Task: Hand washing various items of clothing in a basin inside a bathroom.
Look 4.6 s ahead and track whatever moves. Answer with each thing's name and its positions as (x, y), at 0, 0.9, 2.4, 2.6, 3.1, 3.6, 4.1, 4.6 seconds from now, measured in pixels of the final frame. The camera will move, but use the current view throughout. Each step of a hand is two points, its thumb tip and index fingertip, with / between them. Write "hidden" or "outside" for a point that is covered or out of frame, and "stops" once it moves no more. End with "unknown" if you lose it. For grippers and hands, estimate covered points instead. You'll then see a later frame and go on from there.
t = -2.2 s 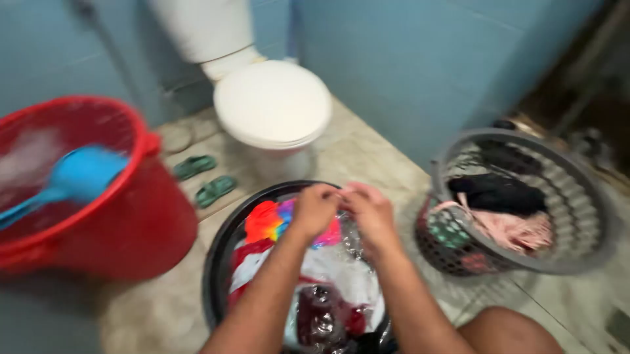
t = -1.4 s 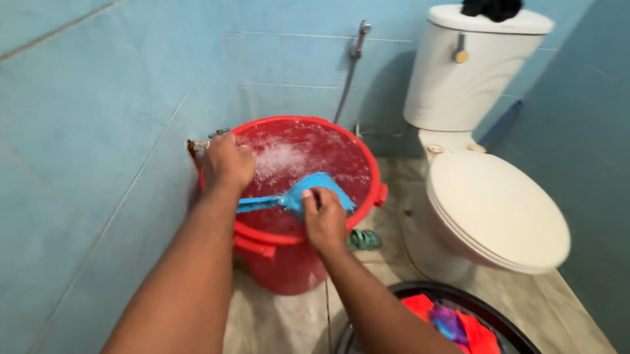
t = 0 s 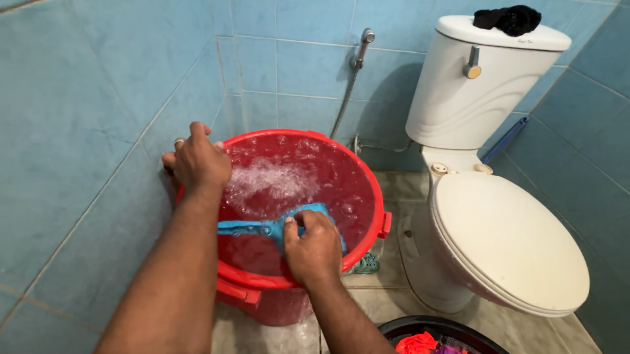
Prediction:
left hand: (219, 147)/(207, 132) (208, 159)/(214, 154) (374, 242)/(379, 233) (455, 345)/(454, 338) outside outside outside/(446, 351) outside
right hand: (290, 220)/(297, 220) (290, 219)/(298, 227) (382, 258)/(379, 253) outside outside outside outside outside

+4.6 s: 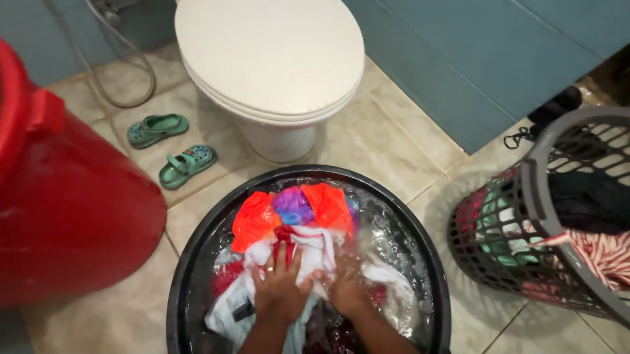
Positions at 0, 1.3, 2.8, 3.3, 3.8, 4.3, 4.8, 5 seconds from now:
white and red garment: (307, 254) (337, 266) (343, 276) (308, 273) (355, 293) (357, 255) (355, 240) (351, 249)
left hand: (314, 276)/(298, 245) (281, 245)/(304, 234) (400, 318)/(339, 276) (349, 327)/(326, 291) (272, 296)/(311, 294) (332, 248)/(354, 238) (339, 259)/(343, 254) (348, 266)/(346, 285)
right hand: (317, 274)/(337, 241) (429, 251)/(410, 260) (531, 295)/(432, 280) (410, 298)/(369, 287) (409, 326)/(383, 300) (429, 260)/(396, 248) (483, 270)/(405, 252) (437, 272)/(392, 268)

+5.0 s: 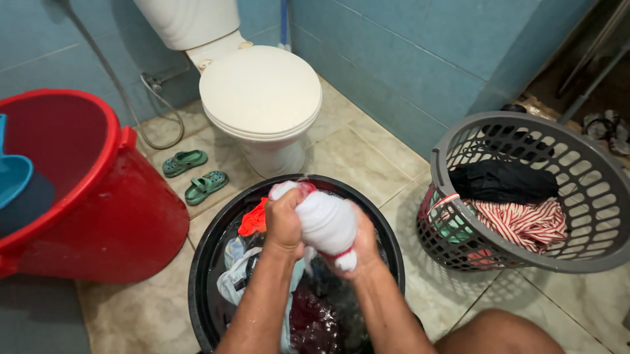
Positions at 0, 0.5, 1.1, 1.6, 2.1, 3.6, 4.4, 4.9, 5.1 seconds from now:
white and red garment: (323, 221) (348, 197) (518, 211) stops
rainbow tie-dye garment: (255, 218) (255, 218) (255, 218) (255, 218) (245, 156) (286, 194) (288, 195) (300, 154) (303, 194)
left hand: (296, 196)/(293, 204) (294, 195)/(311, 206) (303, 245)/(310, 248) (272, 258)/(276, 262) (282, 238)/(284, 241) (293, 239)/(257, 228) (298, 259)/(274, 223) (260, 195)/(271, 186) (253, 181)/(265, 178)
right hand: (348, 199)/(323, 198) (400, 196)/(378, 190) (439, 206)/(424, 209) (327, 231)/(328, 231) (296, 230)/(310, 212) (315, 239)/(338, 210) (313, 187)/(318, 192) (381, 122)/(372, 122) (395, 182)/(392, 180)

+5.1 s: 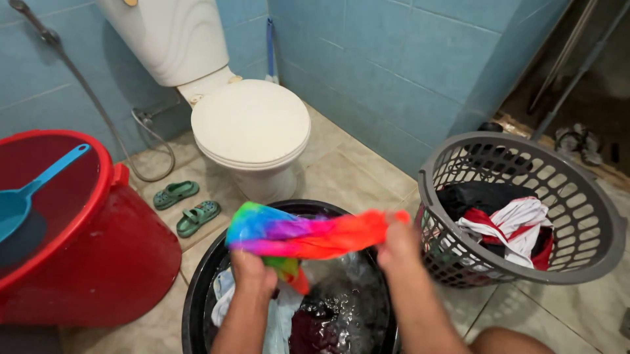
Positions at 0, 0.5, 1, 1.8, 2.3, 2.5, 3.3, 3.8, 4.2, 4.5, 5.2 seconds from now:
rainbow tie-dye garment: (300, 237) (298, 224) (299, 252) (314, 248) (310, 232) (311, 232) (340, 213) (480, 208) stops
maroon garment: (313, 331) (313, 331) (313, 331) (313, 331) (313, 331) (313, 331) (313, 331) (313, 331) (313, 331) (302, 348) (315, 322)
left hand: (247, 220)/(259, 217) (271, 190)/(278, 193) (261, 292)/(276, 275) (279, 224)/(290, 222) (270, 207)/(274, 204) (278, 209)/(283, 208) (280, 206)/(295, 206) (306, 268)/(311, 273) (277, 319)/(280, 326) (279, 326)/(282, 331) (275, 331)/(278, 328)
right hand: (389, 212)/(387, 210) (353, 221)/(303, 221) (327, 208)/(310, 214) (335, 225)/(319, 229) (342, 208)/(312, 212) (330, 211)/(308, 217) (366, 204)/(350, 204) (415, 228)/(372, 229) (307, 343)/(322, 304) (312, 325)/(317, 307) (332, 278)/(330, 285)

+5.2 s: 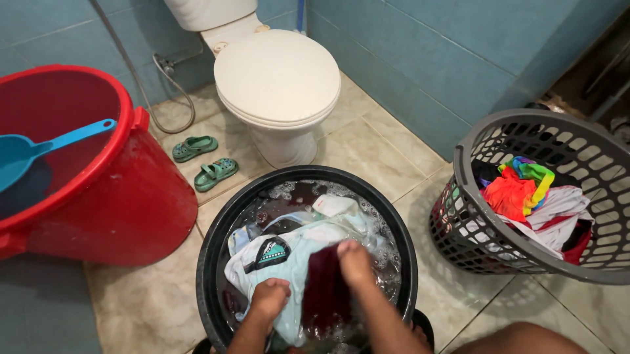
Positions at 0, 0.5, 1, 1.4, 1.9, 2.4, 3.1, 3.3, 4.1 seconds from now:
maroon garment: (326, 285) (341, 221) (328, 219) (317, 270) (301, 219) (272, 181) (284, 233) (294, 225) (285, 217)
left hand: (286, 289)/(289, 286) (337, 257)/(311, 212) (298, 208)/(319, 206) (310, 222)/(322, 223) (287, 183)/(300, 193) (210, 128)/(227, 129) (254, 234)/(251, 227) (265, 251)/(252, 231) (303, 264)/(304, 240)
right hand: (347, 246)/(344, 252) (373, 182)/(363, 186) (380, 185)/(364, 182) (321, 215)/(310, 219) (337, 261)/(342, 244) (341, 217)/(334, 205) (338, 244)/(350, 213) (324, 268)/(346, 229) (319, 256)/(328, 241)

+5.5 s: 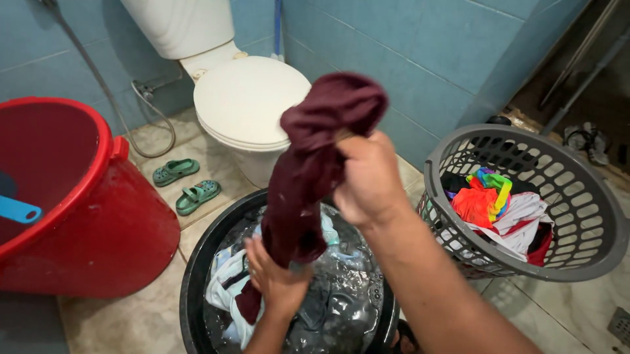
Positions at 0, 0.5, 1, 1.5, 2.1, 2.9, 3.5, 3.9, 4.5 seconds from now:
maroon garment: (310, 167) (315, 193) (324, 196) (297, 214) (304, 246) (300, 209) (288, 213) (305, 210) (306, 223)
left hand: (316, 271)/(262, 230) (248, 170)/(250, 169) (329, 201)/(312, 175) (250, 243)/(255, 228) (271, 233)/(297, 222) (258, 183)/(278, 178) (243, 181)/(258, 178) (263, 180)/(271, 189) (271, 186)/(290, 186)
right hand: (331, 133)/(321, 116) (419, 162)/(413, 152) (294, 268)/(317, 220) (337, 202)/(334, 194) (339, 225)/(314, 218) (324, 220)/(319, 185) (327, 206)/(309, 187) (342, 190)/(317, 182) (340, 198)/(314, 194)

